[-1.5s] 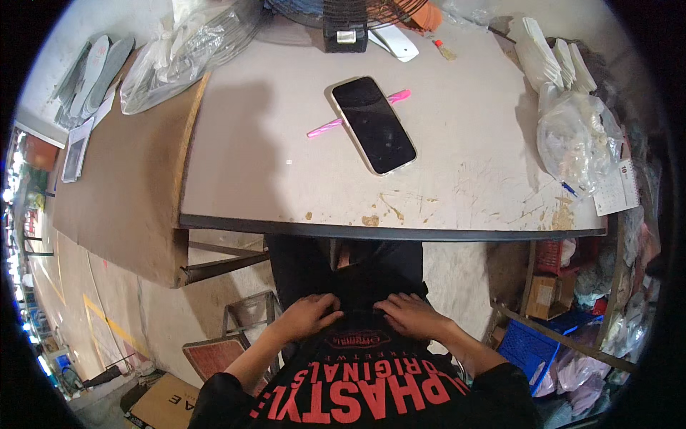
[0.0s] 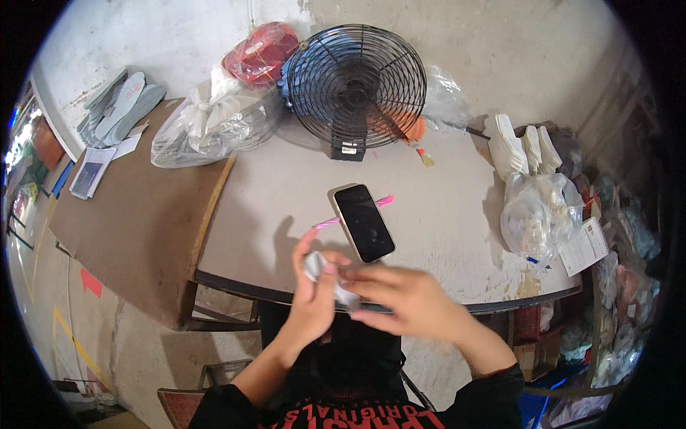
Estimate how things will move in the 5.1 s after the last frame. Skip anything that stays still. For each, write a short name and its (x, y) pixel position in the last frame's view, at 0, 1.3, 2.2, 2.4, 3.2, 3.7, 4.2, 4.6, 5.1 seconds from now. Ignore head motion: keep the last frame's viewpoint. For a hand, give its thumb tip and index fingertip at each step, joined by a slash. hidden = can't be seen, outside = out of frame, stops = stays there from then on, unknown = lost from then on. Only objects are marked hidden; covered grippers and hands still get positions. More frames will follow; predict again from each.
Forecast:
black smartphone in a pale case: (363, 222) (363, 222) (360, 218) (371, 229) (372, 239) (380, 235) (373, 243) (320, 261) (104, 352)
small stack of white paper slips: (330, 280) (233, 288) (401, 255) (408, 239) (388, 223) hidden hidden hidden hidden
left hand: (329, 263)/(313, 229) (238, 295)/(236, 278) (375, 244)/(355, 222) (377, 244)/(353, 223) (377, 250)/(365, 213) (383, 239)/(365, 219) (384, 244)/(353, 211) (333, 225)/(335, 235) (105, 318)/(123, 309)
right hand: (364, 310)/(358, 280) (369, 166)/(369, 149) (403, 260)/(399, 243) (412, 223)/(406, 222) (395, 234)/(392, 227) (391, 250)/(389, 248) (368, 245)/(367, 242) (294, 224)/(292, 223) (202, 221)/(201, 220)

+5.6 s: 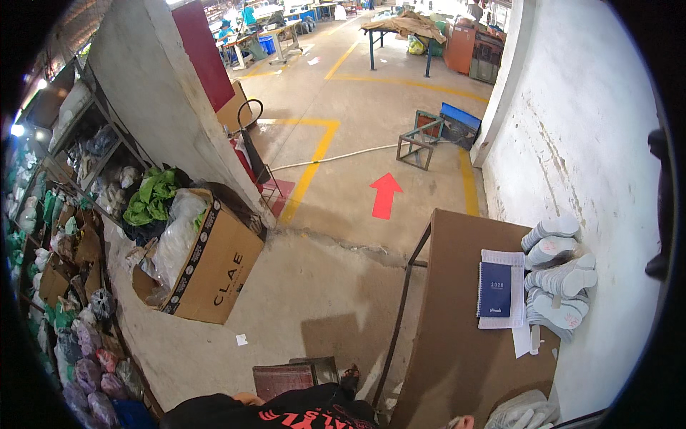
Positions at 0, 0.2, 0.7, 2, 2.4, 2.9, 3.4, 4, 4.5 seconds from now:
black smartphone in a pale case: (271, 406) (245, 403) hidden hidden hidden hidden hidden hidden hidden
pink pen: hidden (433, 390) hidden (289, 213) (302, 208) (345, 166) (351, 148) (323, 136) (364, 118)
small stack of white paper slips: hidden (443, 386) (409, 323) (304, 211) (318, 207) (354, 171) (360, 153) (330, 141) (368, 125)
large clear plastic bag: (182, 223) (182, 223) (182, 223) (182, 223) (182, 222) (164, 192) (133, 157) (125, 189) (269, 163)
left hand: (269, 404)/(271, 406) (273, 391)/(277, 397) (300, 358)/(310, 364) (198, 245)/(193, 244) (209, 227)/(207, 225) (153, 200)/(150, 203) (117, 167)/(114, 158) (98, 191)/(91, 197) (281, 161)/(285, 163)
right hand: (462, 411)/(462, 410) (452, 375)/(451, 375) (403, 308)/(402, 310) (299, 205)/(297, 206) (312, 200)/(312, 202) (344, 166)/(345, 170) (350, 149)/(350, 152) (318, 139)/(319, 142) (359, 127)/(360, 130)

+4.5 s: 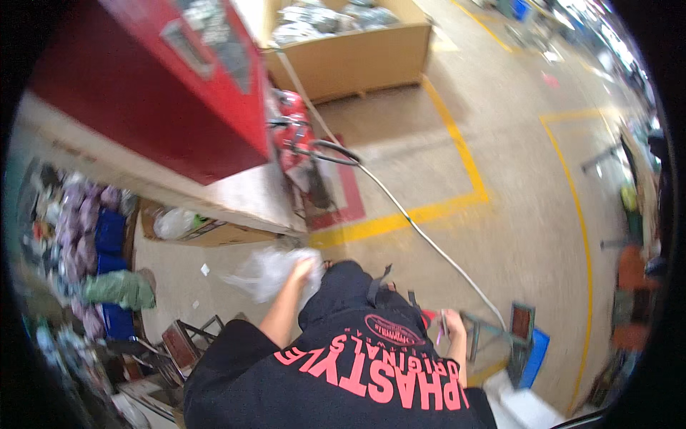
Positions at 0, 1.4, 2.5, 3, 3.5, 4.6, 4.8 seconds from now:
pink pen: (441, 330) (601, 232) hidden hidden hidden hidden hidden
small stack of white paper slips: (444, 325) (603, 229) hidden hidden hidden hidden hidden
large clear plastic bag: (273, 273) (591, 152) (589, 129) (589, 108) (587, 89) (589, 65) (591, 64)
left hand: (313, 257)/(319, 258) (591, 116)/(600, 109) (581, 108)/(579, 107) (574, 108)/(570, 107) (573, 71)/(570, 66) (581, 53)/(581, 55) (584, 51)/(583, 53)
right hand: (438, 313)/(435, 313) (606, 221)/(602, 217) (594, 160)/(591, 166) (599, 125)/(597, 130) (599, 116)/(598, 120) (597, 86)/(596, 87) (599, 84)/(598, 85)

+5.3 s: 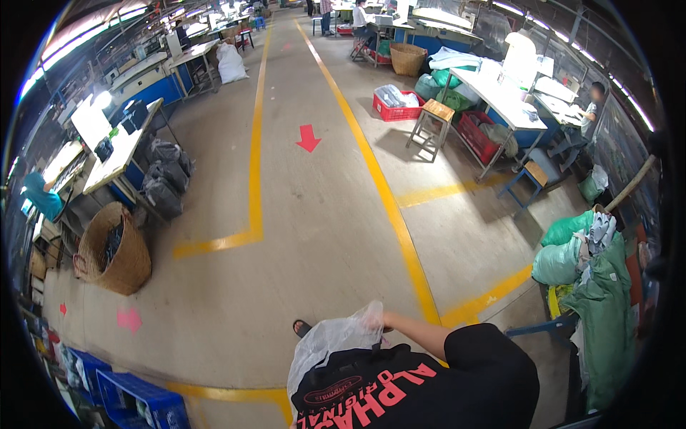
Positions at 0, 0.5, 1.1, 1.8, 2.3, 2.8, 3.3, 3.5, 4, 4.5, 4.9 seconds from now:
pink pen: hidden hidden (215, 142) (170, 125) (154, 118) (135, 135) (125, 141) stops
small stack of white paper slips: hidden hidden (201, 139) (167, 118) (152, 116) (133, 134) (124, 139) (125, 133) (125, 133) (125, 133) hidden
large clear plastic bag: (327, 340) (234, 230) (169, 251) (133, 160) (138, 154) (126, 160) (126, 166) (124, 161) (111, 133) (100, 124) (102, 122)
left hand: (291, 406)/(287, 405) (234, 251)/(234, 240) (169, 270)/(176, 273) (131, 164)/(134, 169) (129, 162)/(133, 168) (128, 166)/(134, 166) (130, 168)/(136, 169) (131, 168)/(135, 167) (101, 135)/(103, 131) (83, 152)/(83, 152) (85, 156)/(77, 160)
right hand: (364, 330)/(362, 329) (233, 240)/(235, 240) (205, 169)/(214, 169) (170, 136)/(177, 138) (156, 126)/(158, 128) (136, 142)/(138, 142) (132, 145)/(130, 144) (129, 150)/(130, 153) (119, 139)/(121, 142) (117, 111)/(120, 111) (119, 104)/(119, 107)

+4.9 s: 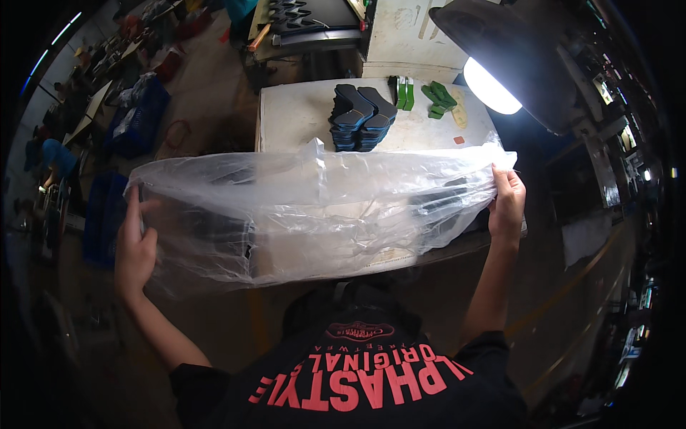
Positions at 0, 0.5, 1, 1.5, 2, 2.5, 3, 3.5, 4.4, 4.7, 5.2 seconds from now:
large clear plastic bag: (316, 214) (318, 247) (322, 239) (321, 237) (316, 232) (313, 233) (323, 225) (317, 231) stops
small black-and-blue fabric bundle with white tag: (491, 196) (491, 196) (491, 196) (491, 196) (487, 195) (476, 192) (533, 216) (511, 216) (508, 213) (512, 214) (523, 217)
pair of banded black-and-blue fabric stacks: (441, 209) (441, 209) (441, 209) (441, 209) (441, 209) (441, 209) (441, 209) (450, 206) (463, 199) (464, 201) (473, 206)
left hand: (150, 232)/(138, 185) (304, 263)/(309, 256) (278, 211)/(285, 181) (305, 264)/(316, 235) (325, 276)/(315, 231) (320, 276)/(311, 224) (324, 215)/(318, 200) (440, 235)/(415, 216) (468, 223)/(439, 184) (470, 228)/(447, 184) (457, 225)/(436, 181)
right hand: (496, 164)/(487, 164) (365, 226)/(375, 228) (367, 281)/(372, 281) (346, 250)/(349, 223) (472, 207)/(483, 190) (470, 206)/(491, 183) (530, 230)/(545, 216) (513, 232)/(517, 215) (514, 238)/(508, 210) (520, 229)/(518, 214) (523, 216)/(522, 198)

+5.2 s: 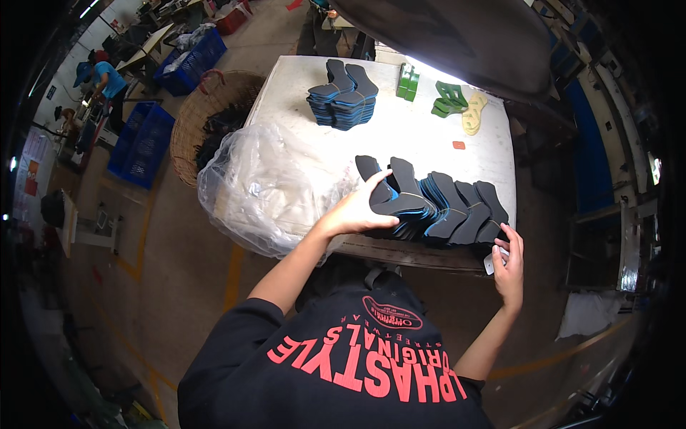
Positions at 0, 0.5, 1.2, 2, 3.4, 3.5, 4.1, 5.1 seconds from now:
large clear plastic bag: (273, 191) (273, 191) (281, 162) (303, 190) (269, 195) (269, 195) (272, 197) (276, 188)
pair of banded black-and-blue fabric stacks: (397, 198) (290, 127) (243, 156) (243, 159) (243, 159) (243, 159) (262, 169) (243, 172)
left hand: (395, 224)/(390, 169) (231, 175)/(265, 140) (254, 207)/(255, 163) (261, 117)/(265, 120) (184, 161)/(195, 160) (186, 159)/(197, 157) (206, 206)/(216, 203) (249, 116)/(274, 98)
right hand: (496, 249)/(502, 226) (427, 216)/(440, 189) (398, 161)/(400, 158) (360, 226)/(355, 222) (336, 190)/(346, 175) (324, 187)/(332, 173) (268, 191)/(288, 172) (274, 203)/(274, 180)

